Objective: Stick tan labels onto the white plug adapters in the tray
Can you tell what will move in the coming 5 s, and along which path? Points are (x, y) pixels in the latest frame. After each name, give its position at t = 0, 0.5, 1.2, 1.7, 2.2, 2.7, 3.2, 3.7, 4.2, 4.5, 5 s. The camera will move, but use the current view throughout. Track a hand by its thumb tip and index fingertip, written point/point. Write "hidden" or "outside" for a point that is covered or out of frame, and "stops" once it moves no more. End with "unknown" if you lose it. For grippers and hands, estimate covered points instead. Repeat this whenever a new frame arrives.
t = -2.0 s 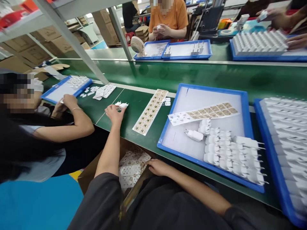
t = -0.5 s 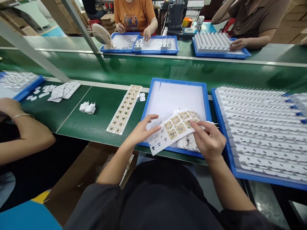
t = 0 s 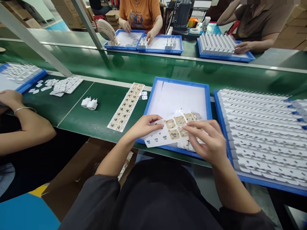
partly used sheet of tan labels: (174, 128) (171, 129) (162, 107) stops
white plug adapter: (170, 126) (170, 126) (170, 126) (169, 130) (163, 134) stops
tan label: hidden hidden (191, 135) (186, 141) (162, 141) (163, 136) (165, 135) (164, 135) stops
left hand: (166, 126)/(164, 125) (165, 124)/(163, 128) (159, 110)/(159, 105) (170, 135)/(171, 126) (169, 137)/(168, 127) (166, 139)/(165, 129) (164, 141)/(164, 126) (164, 142)/(165, 129) stops
right hand: (192, 130)/(183, 128) (169, 125)/(164, 124) (198, 135)/(199, 134) (191, 140)/(192, 139) (166, 138)/(166, 140) (168, 134)/(168, 135) (169, 132)/(170, 132) (168, 132)/(169, 132) (167, 131)/(168, 132) (165, 131)/(167, 131) (165, 130)/(166, 131)

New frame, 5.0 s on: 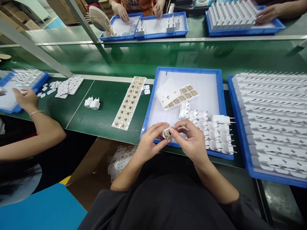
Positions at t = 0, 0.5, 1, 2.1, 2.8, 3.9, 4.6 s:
partly used sheet of tan labels: (173, 98) (173, 98) (173, 98) (173, 98) (173, 98) (173, 98) (166, 102)
white plug adapter: (167, 134) (165, 133) (167, 132) (165, 132) (157, 129) (93, 99) (85, 99)
tan label: (168, 134) (165, 133) (167, 132) (165, 132) (157, 135) hidden hidden
left hand: (170, 140)/(171, 126) (169, 140)/(168, 126) (167, 138)/(167, 123) (167, 137)/(161, 123) (160, 134)/(155, 123) (96, 103)/(90, 100) (150, 104)/(144, 101)
right hand: (171, 128)/(173, 130) (168, 127)/(169, 124) (163, 135)/(167, 126) (164, 136)/(163, 124) (161, 136)/(158, 138) (142, 159)/(137, 160) (144, 169)/(137, 170)

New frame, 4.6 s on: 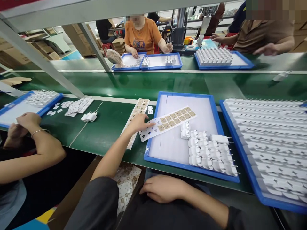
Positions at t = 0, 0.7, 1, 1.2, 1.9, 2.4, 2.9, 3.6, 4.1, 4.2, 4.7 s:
partly used sheet of tan labels: (167, 122) (162, 134) (161, 130) (156, 132) (162, 119) stops
white plug adapter: (219, 139) (219, 139) (219, 139) (219, 139) (219, 139) (222, 140) (201, 123) (176, 157) (173, 160) (172, 160) (172, 165)
tan label: hidden hidden (169, 137) (204, 142) (245, 162) (256, 166) (238, 185) (197, 180) (176, 183) (175, 183) (176, 165)
left hand: (153, 123)/(147, 120) (160, 141)/(154, 132) (157, 137)/(153, 128) (152, 133)/(150, 125) (152, 122)/(149, 118) (222, 144)/(224, 137) (209, 129)/(198, 126) (176, 163)/(171, 149) (176, 173)/(174, 152) (175, 170)/(172, 151) (174, 172)/(174, 156)
right hand: (148, 195)/(139, 196) (165, 142)/(158, 141) (174, 143)/(170, 145) (210, 146)/(208, 146) (254, 161)/(252, 160) (267, 166)/(265, 163) (246, 187)/(246, 186) (205, 177)/(204, 178) (180, 174)/(180, 176) (179, 174)/(179, 176) (180, 158)/(180, 156)

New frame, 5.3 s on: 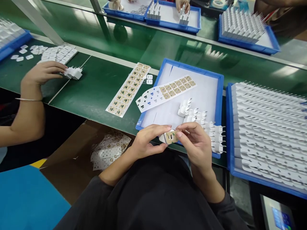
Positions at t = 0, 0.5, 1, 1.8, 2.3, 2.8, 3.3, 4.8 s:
white plug adapter: (167, 137) (166, 137) (165, 136) (169, 133) (165, 129) (169, 133) (143, 121) (82, 75)
tan label: (171, 137) (169, 137) (167, 136) (169, 134) (164, 130) (169, 135) (149, 142) hidden
left hand: (167, 143)/(173, 129) (167, 143)/(172, 128) (166, 142)/(170, 128) (169, 137)/(169, 131) (166, 137)/(160, 126) (170, 137)/(168, 131) (147, 126)/(141, 116) (156, 94)/(153, 90)
right hand: (177, 131)/(177, 129) (174, 132)/(176, 126) (172, 131)/(174, 125) (169, 130)/(167, 128) (168, 134)/(165, 122) (172, 127)/(169, 128) (153, 144)/(150, 147) (144, 156)/(135, 155)

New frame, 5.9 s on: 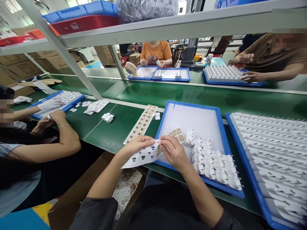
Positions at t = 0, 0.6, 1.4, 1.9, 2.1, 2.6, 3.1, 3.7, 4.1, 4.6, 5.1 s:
partly used sheet of tan labels: (153, 149) (154, 135) stops
white plug adapter: (189, 141) (189, 141) (188, 138) (181, 142) (176, 146) (170, 153) (173, 152) (171, 151) stops
tan label: hidden (171, 168) (177, 172) (177, 171) (178, 169) (181, 156) (175, 154) (173, 157) (173, 153) stops
left hand: (155, 141)/(155, 146) (149, 133)/(147, 130) (187, 143)/(189, 142) (179, 147)/(182, 140) (177, 152)/(176, 142) (174, 160)/(168, 149) (177, 163)/(176, 142) (172, 159)/(173, 141) (173, 159)/(172, 147) stops
right hand: (163, 144)/(159, 144) (175, 168)/(173, 166) (183, 172)/(181, 175) (183, 172)/(182, 175) (185, 169)/(184, 172) (185, 153)/(185, 154) (179, 150)/(180, 151) (178, 153)/(178, 154) (177, 149)/(178, 151) (177, 150)/(178, 151) (175, 149)/(176, 151)

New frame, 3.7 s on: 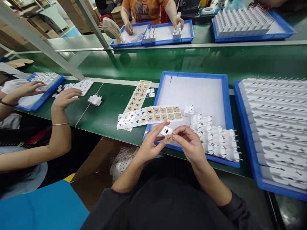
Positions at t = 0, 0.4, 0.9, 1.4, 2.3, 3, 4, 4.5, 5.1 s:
white plug adapter: (166, 132) (165, 134) (165, 135) (164, 135) (161, 135) (162, 137) (160, 136) (148, 128) (99, 102)
tan label: (168, 139) (168, 135) (167, 135) (166, 135) (164, 133) (165, 135) (161, 136) (155, 146) hidden
left hand: (168, 140)/(168, 121) (168, 140)/(167, 128) (167, 140)/(167, 128) (167, 140)/(167, 128) (166, 139)/(163, 128) (169, 138)/(163, 131) (165, 138)/(158, 132) (154, 131)/(146, 124) (105, 103)/(101, 101)
right hand: (173, 134)/(174, 135) (173, 130)/(174, 132) (172, 131)/(174, 132) (170, 131)/(171, 132) (163, 139)/(164, 128) (168, 130)/(165, 129) (164, 140)/(161, 127) (159, 146)/(156, 149) unknown

